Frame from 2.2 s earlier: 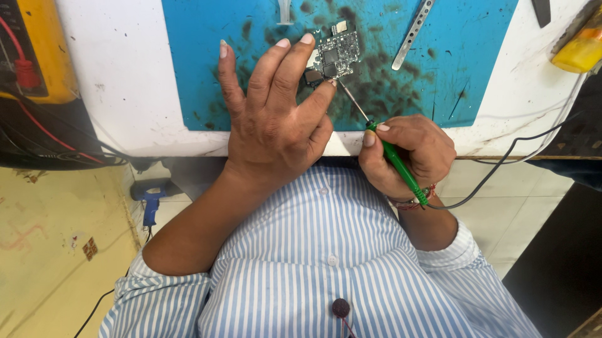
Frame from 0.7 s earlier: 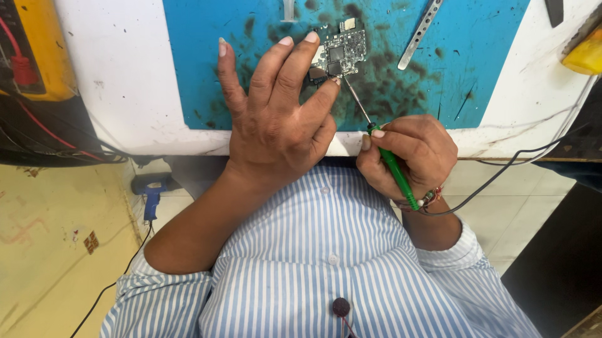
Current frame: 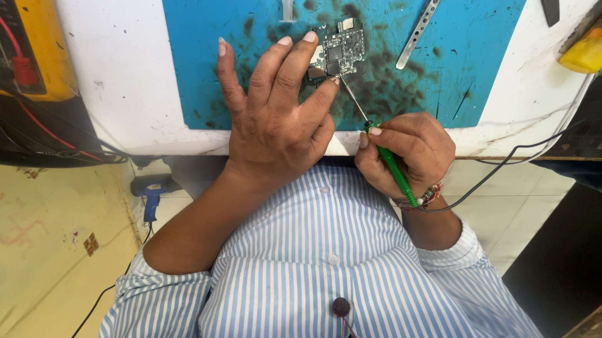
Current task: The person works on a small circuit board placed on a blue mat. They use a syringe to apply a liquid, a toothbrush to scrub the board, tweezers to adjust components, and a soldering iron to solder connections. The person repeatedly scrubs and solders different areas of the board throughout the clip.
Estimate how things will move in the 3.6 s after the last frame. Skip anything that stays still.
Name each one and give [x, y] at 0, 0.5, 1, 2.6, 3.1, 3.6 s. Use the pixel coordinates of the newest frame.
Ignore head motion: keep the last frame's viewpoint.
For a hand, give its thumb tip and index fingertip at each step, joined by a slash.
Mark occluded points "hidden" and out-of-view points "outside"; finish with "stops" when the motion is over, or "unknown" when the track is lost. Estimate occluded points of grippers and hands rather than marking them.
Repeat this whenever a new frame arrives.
small circuit board: [337, 53] [336, 54] [336, 53] [362, 16] [348, 11] [343, 30]
green soldering iron: [383, 150] [381, 150] [383, 152] outside hidden hidden
left hand: [316, 109]/[327, 87] [316, 109]/[327, 87] [315, 109]/[326, 87] [347, 86]/[354, 59] [337, 80]/[336, 41] [331, 69]/[322, 3]
right hand: [366, 135]/[378, 133] [364, 134]/[376, 134] [365, 134]/[377, 135] outside outside outside

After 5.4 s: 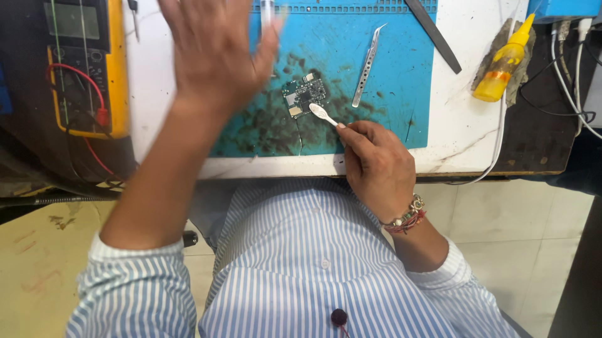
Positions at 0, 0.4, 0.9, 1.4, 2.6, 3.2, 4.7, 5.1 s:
yellow and white toothbrush: [337, 124] [337, 125] [340, 128] [332, 124] [329, 125] [329, 127] [326, 111] [366, 102]
right hand: [350, 144]/[341, 127] [352, 148]/[341, 127] [354, 152]/[341, 130] [351, 155]/[334, 128] [349, 155]/[330, 129] [347, 155]/[329, 134] [335, 124]/[328, 113] [335, 124]/[313, 113]

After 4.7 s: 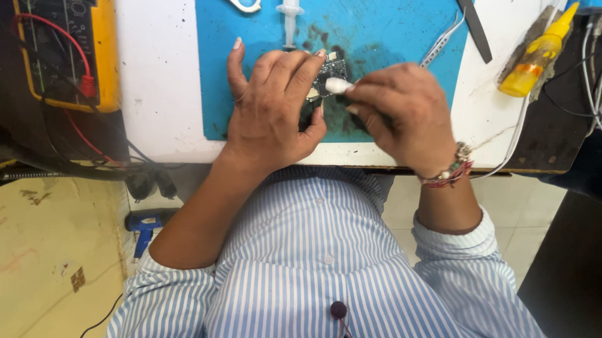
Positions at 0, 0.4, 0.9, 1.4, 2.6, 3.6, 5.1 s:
small circuit board: [327, 74] [328, 71] [332, 71] [333, 60] [333, 60] [336, 65] [338, 63]
yellow and white toothbrush: [350, 89] [394, 81] [403, 82] [391, 90] [413, 79] [406, 65] [412, 60]
left hand: [321, 111]/[320, 54] [321, 111]/[321, 72] [321, 115]/[323, 73] [413, 230]/[417, 193] [390, 143]/[401, 112] [313, 102]/[324, 72] [312, 103]/[324, 74]
right hand: [363, 105]/[358, 91] [361, 104]/[340, 90] [362, 100]/[340, 90] [341, 95]/[328, 89] [359, 81]/[356, 66] [366, 93]/[345, 87] [370, 86]/[353, 85]

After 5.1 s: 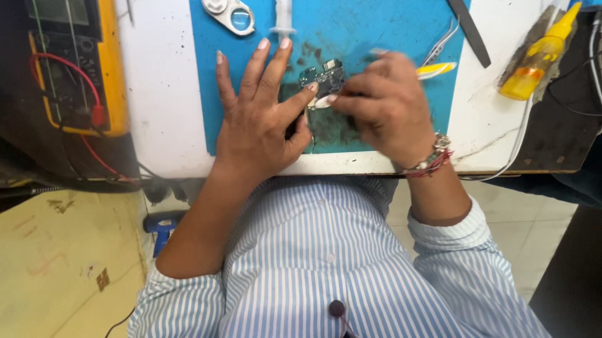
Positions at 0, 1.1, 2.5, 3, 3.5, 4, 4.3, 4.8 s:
yellow and white toothbrush: [386, 84] [392, 104] [410, 43] stops
white syringe: [283, 19] hidden [270, 54] [298, 101] [316, 106] stops
curved metal tweezers: [440, 45] [440, 45] [440, 45] [436, 44] [415, 105] [401, 134] stops
left hand: [303, 120]/[312, 91] [299, 117]/[309, 87] [259, 96]/[249, 56] [307, 113]/[304, 88] [307, 109]/[312, 92] stops
right hand: [359, 99]/[341, 100] [367, 111]/[344, 107] [279, 132]/[281, 89] [442, 44]/[452, 44] [426, 93]/[422, 70] [375, 134]/[388, 113] [372, 129]/[384, 112] [373, 126]/[383, 111]

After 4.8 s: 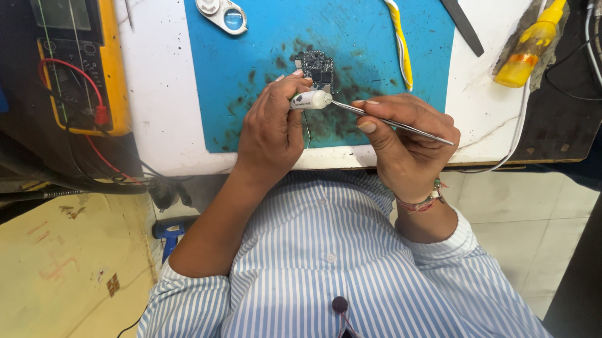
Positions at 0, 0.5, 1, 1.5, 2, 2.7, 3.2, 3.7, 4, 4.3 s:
small circuit board: [316, 71] [316, 71] [317, 80] [315, 83] [309, 87] [306, 87] stops
white syringe: [309, 100] [206, 44] [185, 48] stops
curved metal tweezers: [391, 123] [415, 100] [395, 94] [391, 94] [386, 93] [378, 97] stops
left hand: [297, 103]/[302, 85] [205, 69]/[186, 33] [332, 109]/[301, 53] [327, 114]/[311, 57] [322, 119]/[316, 62] [319, 117]/[312, 68] [321, 117]/[307, 63] stops
right hand: [362, 119]/[371, 104] [393, 97]/[400, 81] [376, 94]/[383, 78] [371, 93]/[379, 78] [369, 93]/[375, 80] [361, 93]/[365, 87] stops

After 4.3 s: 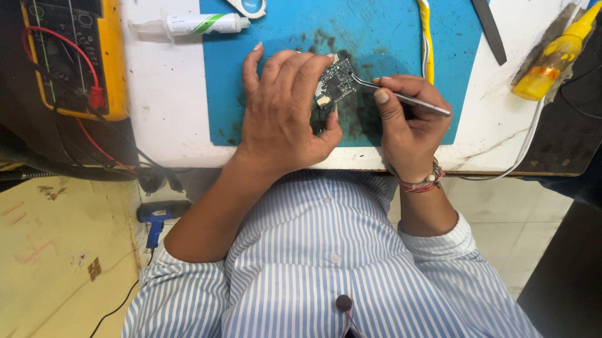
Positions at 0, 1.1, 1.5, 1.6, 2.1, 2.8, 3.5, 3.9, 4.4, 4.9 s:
small circuit board: [335, 83] [331, 83] [331, 83] [331, 83] [330, 83] [333, 84] [336, 83] [335, 67] [333, 71] [337, 74]
curved metal tweezers: [402, 96] [378, 93] [374, 93] [374, 93] [374, 92] [402, 88] [426, 18] stops
left hand: [333, 116]/[327, 56] [331, 112]/[322, 57] [332, 112]/[323, 59] [332, 113]/[323, 59] [332, 114]/[324, 60] [330, 114]/[324, 60] [328, 95]/[320, 51] [320, 99]/[327, 74] [308, 91]/[311, 66] [317, 94]/[319, 70]
right hand: [380, 89]/[385, 82] [355, 84]/[359, 81] [351, 83]/[356, 82] [351, 83]/[357, 82] [349, 83]/[356, 83] [377, 76]/[388, 58] [347, 107]/[364, 78] outside [594, 50]/[588, 49] [525, 53]/[527, 46]

